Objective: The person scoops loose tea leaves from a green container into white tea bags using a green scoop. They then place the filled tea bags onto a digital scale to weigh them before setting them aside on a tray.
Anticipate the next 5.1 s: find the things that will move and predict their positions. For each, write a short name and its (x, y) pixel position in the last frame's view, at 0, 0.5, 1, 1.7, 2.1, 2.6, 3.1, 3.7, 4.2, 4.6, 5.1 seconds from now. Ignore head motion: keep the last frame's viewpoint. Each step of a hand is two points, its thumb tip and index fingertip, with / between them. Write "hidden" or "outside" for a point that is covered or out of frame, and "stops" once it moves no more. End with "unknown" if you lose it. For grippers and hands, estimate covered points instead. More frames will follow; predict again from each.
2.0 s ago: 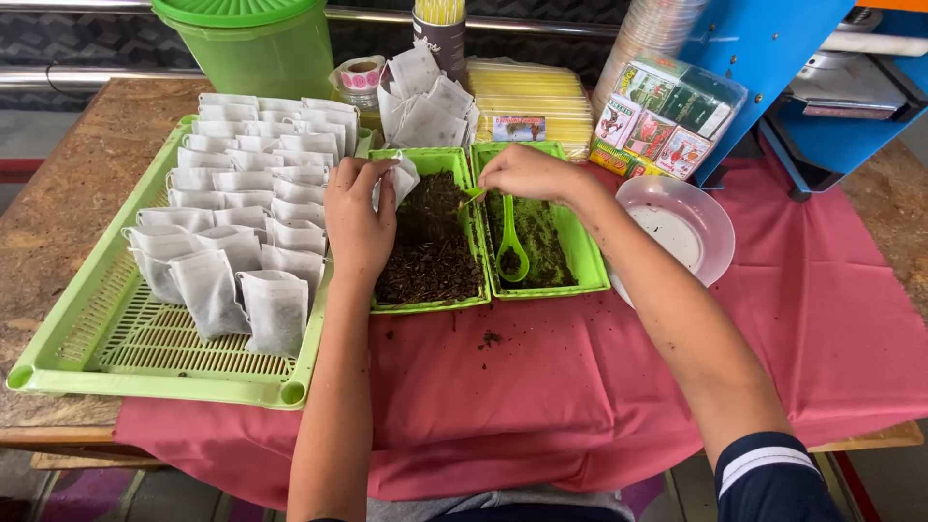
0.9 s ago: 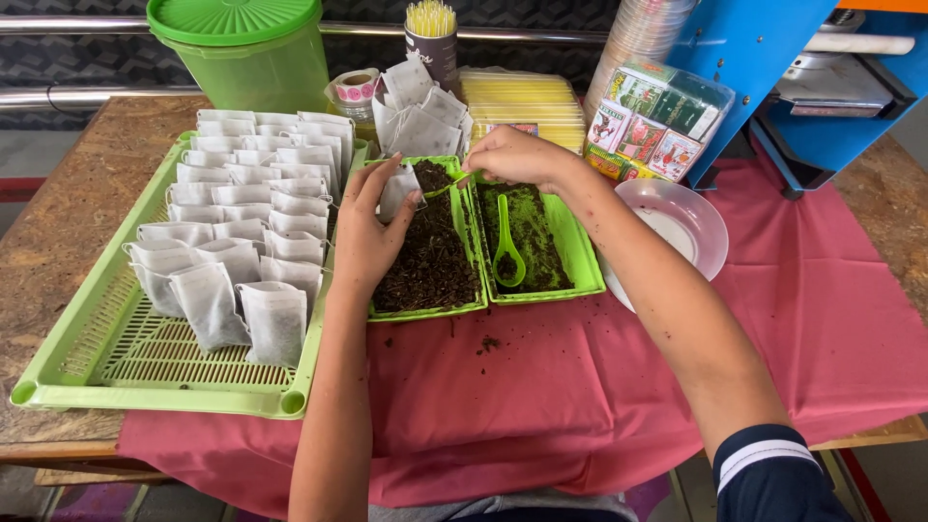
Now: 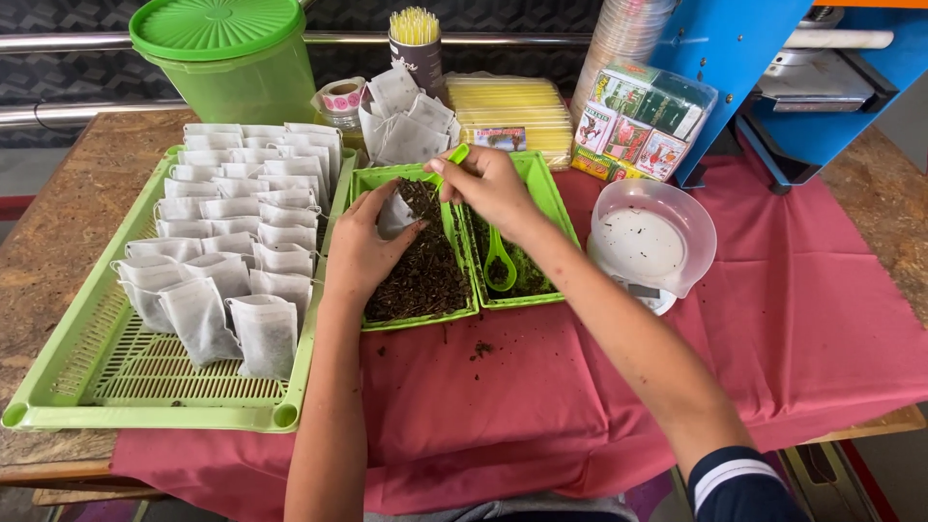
white tea bag: (396, 213) (391, 220) (409, 222) (400, 226) (399, 224) (395, 227) (404, 229) (402, 214) (414, 220) (410, 220) (413, 228)
green plastic scoop: (439, 170) (426, 194) (450, 191) (440, 200) (435, 200) (433, 200) (438, 205) (441, 200) (453, 194) (441, 196) (432, 207)
left hand: (421, 221)/(396, 178) (415, 226)/(399, 181) (433, 238)/(412, 180) (422, 236)/(409, 186) (425, 236)/(412, 182) (405, 239)/(407, 177) (407, 247)/(418, 187) (412, 238)/(390, 184) (420, 243)/(407, 201) (419, 241)/(402, 198) (424, 240)/(403, 214)
right hand: (440, 169)/(430, 165) (435, 191)/(421, 182) (463, 179)/(450, 187) (449, 191)/(438, 196) (448, 196)/(434, 191) (445, 199)/(430, 193) (452, 198)/(441, 204) (441, 212)/(432, 199) (454, 202)/(446, 197) (436, 202)/(434, 192) (441, 207)/(428, 191)

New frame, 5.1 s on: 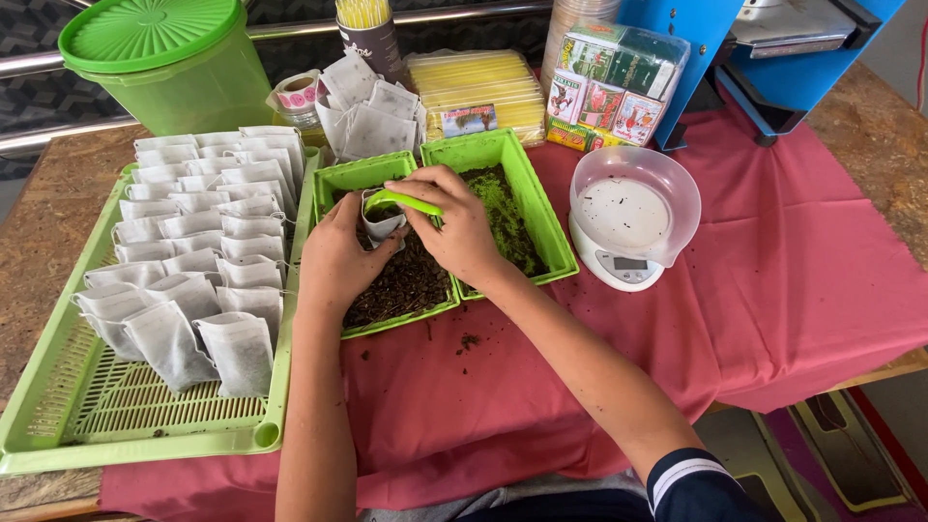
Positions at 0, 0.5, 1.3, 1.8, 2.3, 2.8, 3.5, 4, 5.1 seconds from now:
white tea bag: (383, 223) (367, 218) (368, 214) (363, 213) (381, 213) (368, 200) (386, 216) (388, 215) (379, 218)
green plastic scoop: (394, 200) (416, 176) (405, 211) (407, 218) (402, 225) (409, 217) (450, 172) (424, 174) (395, 193)
left hand: (395, 235)/(370, 210) (375, 225)/(351, 210) (372, 212)/(353, 207) (352, 199)/(337, 204) (366, 211)/(363, 203) (347, 212)/(339, 198) (366, 229)/(363, 211) (364, 219)/(363, 204) (362, 199)/(365, 208)
right hand: (404, 198)/(387, 183) (426, 176)/(416, 159) (405, 216)/(413, 217) (407, 218)/(421, 230) (398, 229)/(416, 244) (407, 212)/(423, 236) (459, 163)/(464, 183) (421, 165)/(418, 167) (403, 194)/(390, 174)

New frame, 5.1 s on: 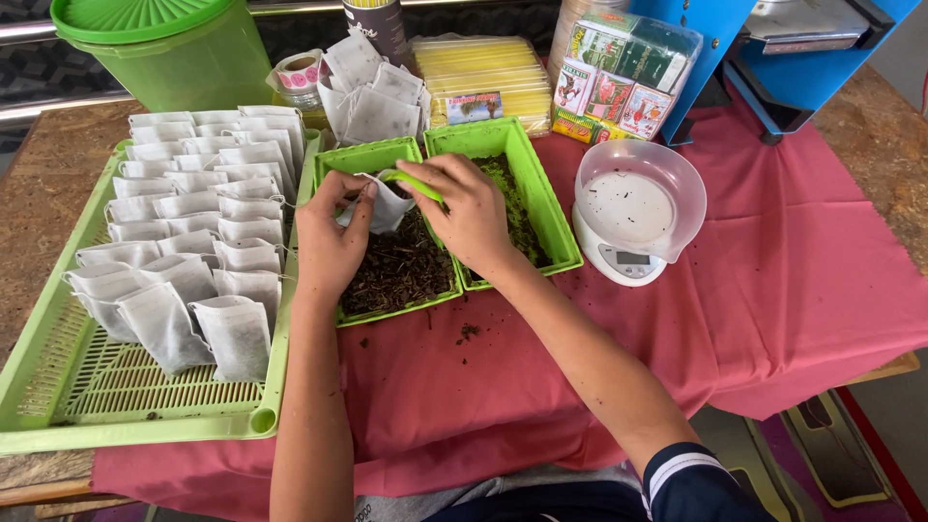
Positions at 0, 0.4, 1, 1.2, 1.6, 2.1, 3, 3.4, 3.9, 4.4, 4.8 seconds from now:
white tea bag: (383, 204) (385, 206) (346, 189) (347, 189) (347, 190) (351, 196) (357, 194) (361, 196) (387, 187) (380, 180) (372, 179)
green plastic scoop: (402, 178) (410, 170) (407, 191) (401, 217) (407, 215) (416, 196) (415, 202) (407, 220) stops
left hand: (366, 184)/(369, 193) (357, 181)/(358, 191) (288, 174)/(298, 176) (293, 170)/(303, 173) (308, 169)/(315, 177) (305, 174)/(315, 175) (307, 170)/(315, 171) (310, 171)/(317, 172) (349, 175)/(354, 176) (327, 168)/(330, 169) (318, 167)/(325, 170)
right hand: (409, 180)/(396, 160) (418, 171)/(407, 149) (410, 182)/(406, 174) (401, 213)/(408, 206) (406, 219)/(418, 221) (418, 198)/(423, 212) (408, 198)/(415, 188) (398, 199)/(403, 188) (415, 174)/(416, 177) (423, 169)/(418, 176) (415, 176)/(413, 176)

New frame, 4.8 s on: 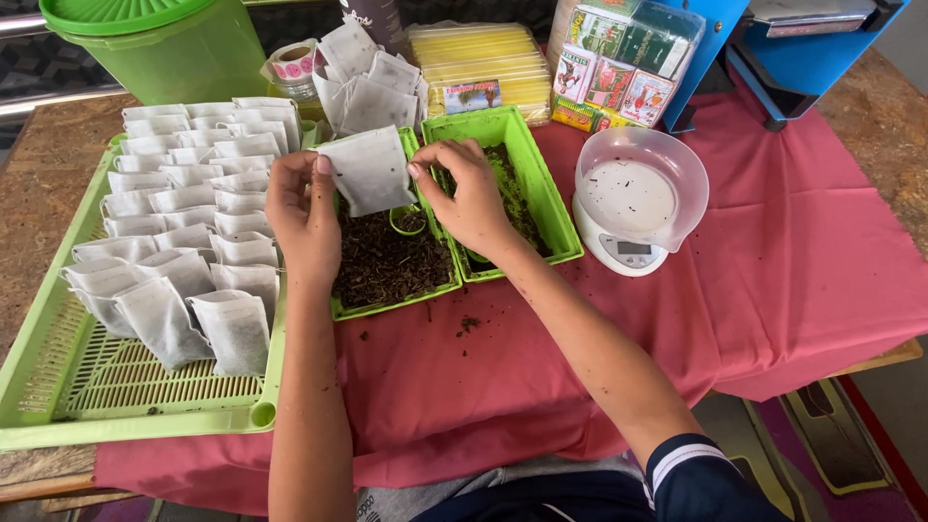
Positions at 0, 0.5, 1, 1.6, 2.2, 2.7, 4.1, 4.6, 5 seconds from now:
white tea bag: (368, 171) (339, 178) (335, 177) (343, 186) (354, 188) (352, 190) (335, 183) (358, 187) (342, 188)
green plastic scoop: (406, 215) (406, 215) (380, 127) (391, 182) (394, 113) (344, 137) (401, 150) (381, 120) (349, 131)
left hand: (314, 159)/(321, 162) (287, 163)/(295, 164) (282, 164)/(292, 163) (296, 162)/(301, 154) (327, 173)/(334, 165) (326, 165)/(332, 163) (289, 165)/(298, 156) (329, 172)/(334, 170) (308, 163)/(318, 160)
right hand: (412, 167)/(410, 167) (390, 184)/(408, 183) (383, 129)/(381, 117) (405, 161)/(399, 151) (417, 82)/(422, 73) (374, 135)/(365, 123) (432, 123)/(427, 117) (418, 86)/(415, 79) (383, 124)/(370, 112)

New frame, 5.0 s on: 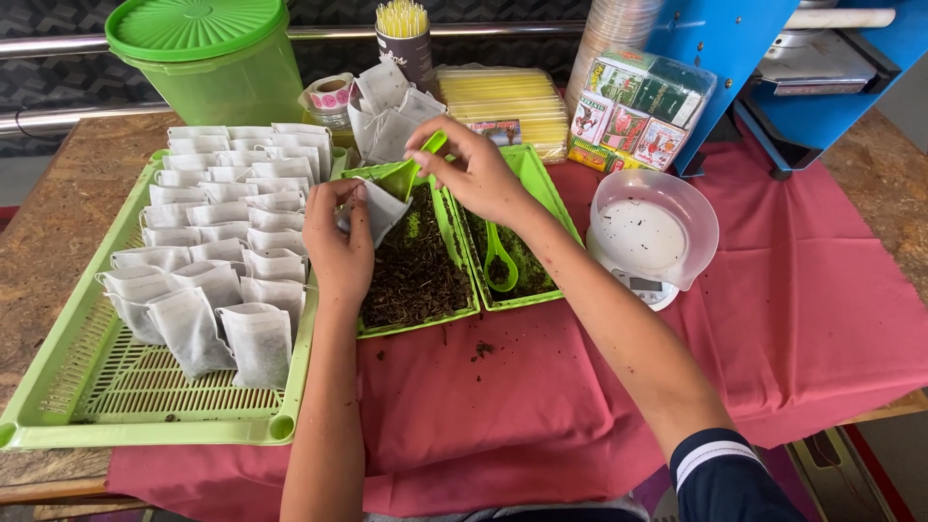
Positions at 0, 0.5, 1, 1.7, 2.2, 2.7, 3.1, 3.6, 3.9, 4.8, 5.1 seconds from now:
white tea bag: (378, 212) (379, 210) (378, 215) (369, 211) (392, 215) (392, 219) (387, 221) (377, 217) (365, 210) (416, 198) (437, 192)
green plastic scoop: (413, 164) (419, 143) (404, 155) (413, 219) (429, 221) (454, 161) (416, 178) (451, 178) (436, 242) (420, 243) (420, 243)
left hand: (349, 188)/(359, 184) (341, 190)/(351, 185) (335, 188)/(344, 186) (328, 188)/(337, 184) (364, 197)/(371, 197) (363, 196)/(370, 197) (355, 195)/(365, 197) (337, 193)/(347, 191) (308, 194)/(314, 191) (429, 227)/(420, 217) (409, 212)/(407, 205)
right hand: (422, 155)/(411, 143) (447, 127)/(440, 112) (433, 148)/(419, 136) (416, 198)/(403, 190) (436, 192)/(429, 192) (493, 134)/(487, 131) (433, 171)/(416, 160) (488, 169)/(483, 154) (446, 208)/(451, 173) (453, 203)/(448, 180) (446, 215)/(444, 194)

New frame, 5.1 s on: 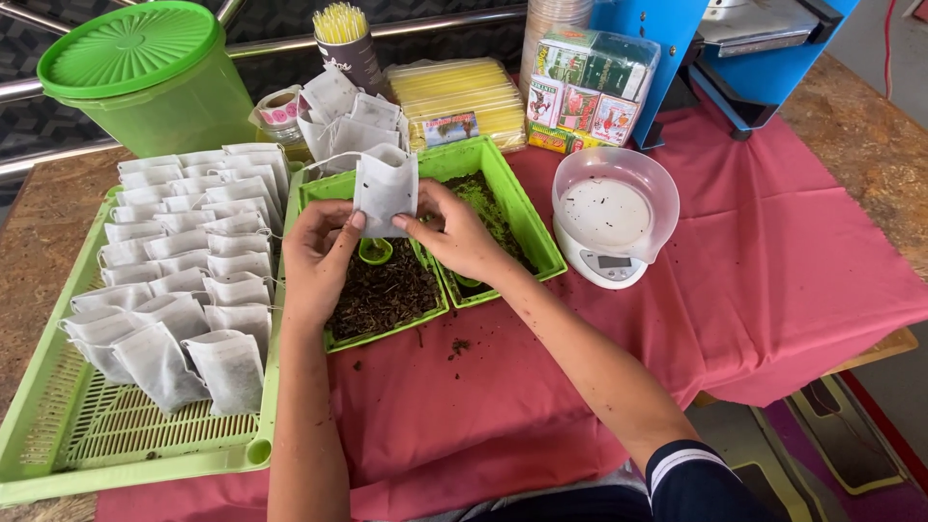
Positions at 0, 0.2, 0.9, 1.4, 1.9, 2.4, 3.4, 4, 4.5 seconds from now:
white tea bag: (386, 191) (384, 190) (376, 188) (379, 189) (360, 213) (355, 204) (350, 223) stops
left hand: (360, 215)/(358, 208) (381, 224)/(374, 209) (366, 217)/(358, 213) (358, 214)/(357, 214) (365, 235)/(349, 209) (370, 220)/(353, 197) (326, 235)/(340, 208) (324, 244)/(325, 206) (319, 241)/(334, 205)
right hand: (398, 214)/(394, 192) (398, 211)/(394, 192) (412, 199)/(408, 188) (418, 192)/(415, 187) (442, 241)/(426, 220) (601, 307)/(618, 272) (605, 304)/(617, 273) (614, 300)/(622, 272) (623, 294)/(623, 272)

